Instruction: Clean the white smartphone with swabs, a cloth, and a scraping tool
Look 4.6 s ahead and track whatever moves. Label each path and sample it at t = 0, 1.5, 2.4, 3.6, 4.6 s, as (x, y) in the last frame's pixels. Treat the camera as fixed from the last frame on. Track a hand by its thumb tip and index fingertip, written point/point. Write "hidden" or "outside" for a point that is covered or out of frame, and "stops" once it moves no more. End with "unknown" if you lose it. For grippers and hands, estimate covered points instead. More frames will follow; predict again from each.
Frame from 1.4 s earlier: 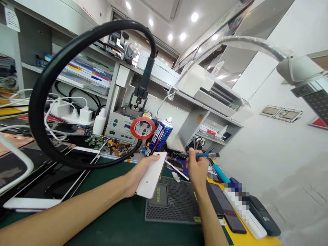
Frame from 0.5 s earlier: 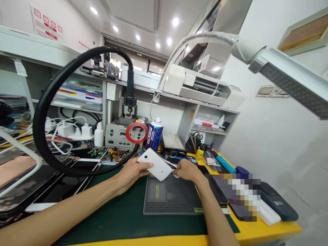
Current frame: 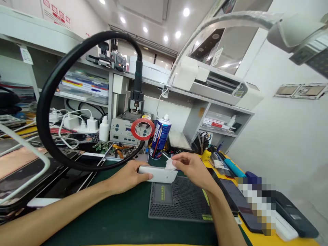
white smartphone: (158, 174) (156, 175) (153, 184) (164, 184) hidden
small white cloth: (170, 165) (172, 170) (170, 168) (163, 188) (164, 177)
left hand: (154, 175)/(153, 177) (150, 175)/(151, 176) (138, 175)/(146, 171) (164, 158)/(166, 163) unknown
right hand: (174, 160)/(172, 161) (173, 170)/(175, 175) (170, 164)/(169, 166) (163, 184)/(161, 185) (163, 175)/(174, 185)

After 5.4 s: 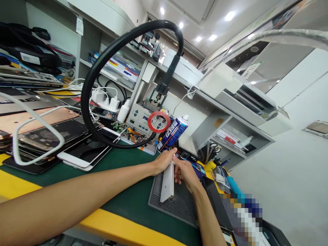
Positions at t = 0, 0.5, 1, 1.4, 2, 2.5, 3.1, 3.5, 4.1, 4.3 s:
small white cloth: (173, 161) (167, 182) (172, 163) (168, 181) (171, 164) (169, 173) (172, 162) (173, 162) (167, 187) (168, 189)
right hand: (173, 156)/(175, 172) (169, 173)/(172, 186) (172, 160)/(176, 177) (169, 174)/(172, 186) (173, 158)/(174, 178) (170, 167)/(171, 184) (174, 156)/(172, 178) (174, 158)/(173, 178) (169, 180)/(171, 186) (170, 184)/(172, 187)

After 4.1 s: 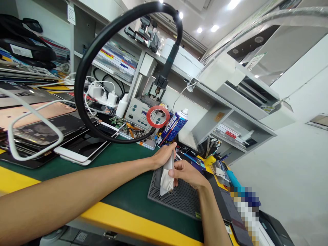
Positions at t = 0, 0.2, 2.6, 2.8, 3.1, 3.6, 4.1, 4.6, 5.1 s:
small white cloth: (167, 180) (167, 183) (172, 156) (172, 156) (173, 156) (173, 155) (173, 159) (171, 168) (171, 189)
right hand: (169, 173)/(170, 180) (169, 178)/(172, 180) (174, 149)/(175, 162) (174, 150)/(176, 162) (174, 152)/(178, 161) (178, 148)/(181, 158) (173, 153)/(179, 164) (172, 162)/(179, 176) (173, 187)/(177, 205)

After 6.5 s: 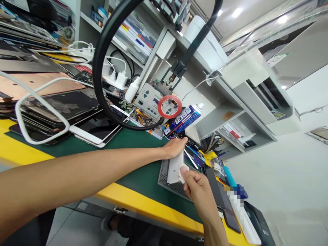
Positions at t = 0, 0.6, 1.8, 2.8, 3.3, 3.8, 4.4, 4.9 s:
white smartphone: (176, 166) (177, 166) (180, 161) (193, 155) (183, 154) (178, 154) stops
small white cloth: (182, 175) hidden hidden (201, 140) (203, 143) (187, 145) (187, 140) (188, 145)
left hand: (188, 137)/(182, 150) (187, 134)/(186, 148) (186, 136)/(182, 140) (187, 162)/(194, 153) (188, 153)/(192, 154) (186, 132)/(189, 150) (193, 149)/(190, 154) (187, 146)/(189, 155)
right hand: (183, 168)/(186, 189) (182, 142)/(186, 153) (191, 140)/(189, 150) (201, 138)/(200, 153) (207, 136)/(202, 152) (191, 138)/(190, 152) (189, 137)/(186, 148) (189, 144)/(184, 146)

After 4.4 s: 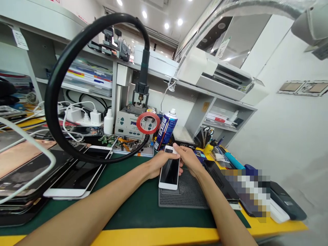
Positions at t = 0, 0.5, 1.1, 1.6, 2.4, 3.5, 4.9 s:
small white cloth: (175, 148) (176, 153) (166, 149) (174, 150) (169, 147) (174, 152) (165, 155)
left hand: (181, 155)/(182, 160) (176, 153)/(181, 162) (169, 143)/(177, 151) (169, 143)/(179, 154) (170, 142)/(181, 153) (163, 140)/(175, 148) (164, 141)/(173, 148)
right hand: (175, 144)/(177, 155) (176, 151)/(174, 154) (165, 149)/(169, 152) (173, 148)/(173, 155) (168, 145)/(174, 154) (172, 150)/(170, 148) (164, 154)/(164, 151)

